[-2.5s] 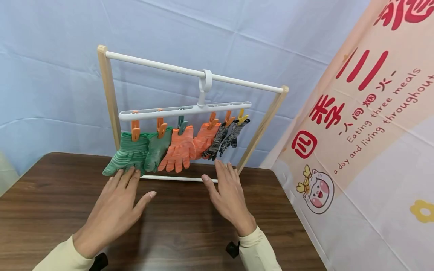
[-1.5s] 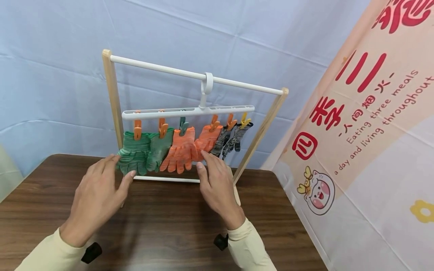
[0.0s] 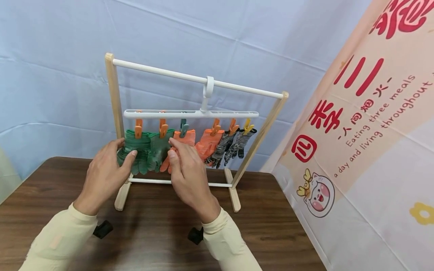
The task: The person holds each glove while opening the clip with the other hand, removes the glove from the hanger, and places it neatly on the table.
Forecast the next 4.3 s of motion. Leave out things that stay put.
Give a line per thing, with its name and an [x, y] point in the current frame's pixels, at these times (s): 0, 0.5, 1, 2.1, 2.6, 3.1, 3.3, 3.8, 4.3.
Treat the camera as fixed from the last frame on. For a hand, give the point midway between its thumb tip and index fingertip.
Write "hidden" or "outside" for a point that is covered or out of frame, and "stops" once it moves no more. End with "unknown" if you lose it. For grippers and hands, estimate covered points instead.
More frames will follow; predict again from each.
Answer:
right hand: [174, 145] [161, 142] [154, 138] [148, 130] [147, 128] [147, 128] [147, 126] [147, 124] [146, 122]

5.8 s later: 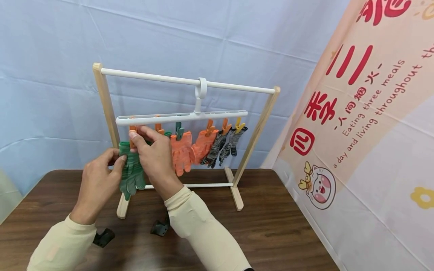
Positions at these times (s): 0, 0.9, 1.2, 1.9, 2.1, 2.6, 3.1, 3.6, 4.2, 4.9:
green knit glove: [132, 170] [130, 171] [129, 174] [129, 188] [131, 192] [134, 198] [135, 203] [138, 209] [139, 216] [138, 226]
left hand: [131, 155] [129, 157] [128, 160] [127, 175] [131, 178] [134, 183] [136, 187] [139, 190] [146, 196] [145, 206]

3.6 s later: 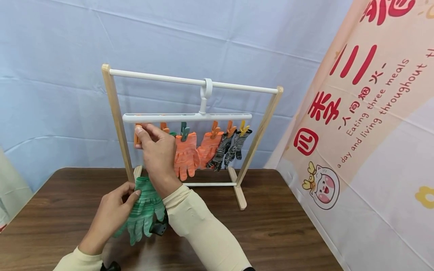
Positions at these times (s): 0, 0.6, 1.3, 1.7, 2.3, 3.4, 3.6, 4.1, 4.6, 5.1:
green knit glove: [144, 209] [145, 216] [145, 226] [144, 229] [141, 232] [138, 239] [138, 240] [139, 241] stops
left hand: [146, 191] [152, 196] [152, 206] [152, 209] [147, 211] [144, 219] [144, 221] [142, 224] stops

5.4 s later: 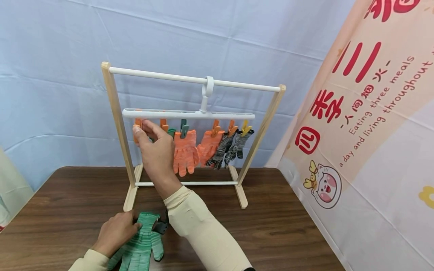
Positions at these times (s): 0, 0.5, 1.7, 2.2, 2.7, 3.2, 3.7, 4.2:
green knit glove: [171, 132] [171, 132] [171, 132] [171, 132] [171, 132] [159, 140] [160, 145] [157, 147]
orange clip: [137, 131] [145, 124] stops
left hand: [145, 224] [144, 209] [146, 167] [152, 153] [158, 145] [159, 143] [159, 146] [158, 147]
right hand: [144, 124] [145, 123] [162, 122] [169, 119] stops

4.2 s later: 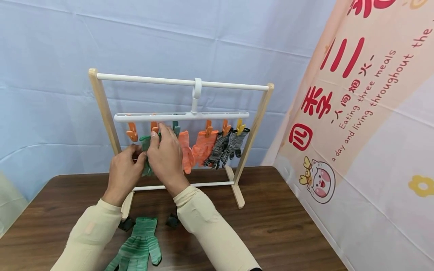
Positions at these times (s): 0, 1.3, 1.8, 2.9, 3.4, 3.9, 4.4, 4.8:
green knit glove: [146, 154] [149, 159] [149, 161] [148, 165] [149, 169] [150, 178] [154, 186] [159, 195]
left hand: [150, 152] [151, 153] [151, 154] [150, 158] [150, 162] [153, 170] [157, 176] [163, 182]

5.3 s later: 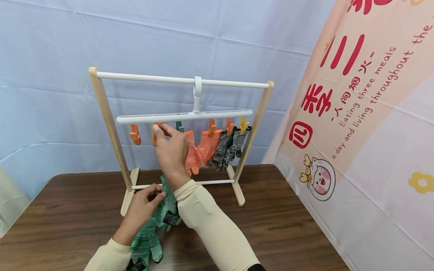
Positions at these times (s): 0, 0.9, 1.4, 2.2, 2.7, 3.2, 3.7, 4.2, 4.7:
green knit glove: [167, 205] [180, 231] [179, 234] stops
orange clip: [155, 134] [154, 135] [154, 135] [154, 136] [153, 136] [153, 133] [152, 127] stops
left hand: [172, 192] [181, 210] [175, 212] [172, 213] [172, 214] [172, 211] [168, 196] [168, 170] [168, 160]
right hand: [160, 124] [160, 125] [159, 125] [159, 126] [159, 126] [158, 125] [158, 125] [161, 126] [182, 125]

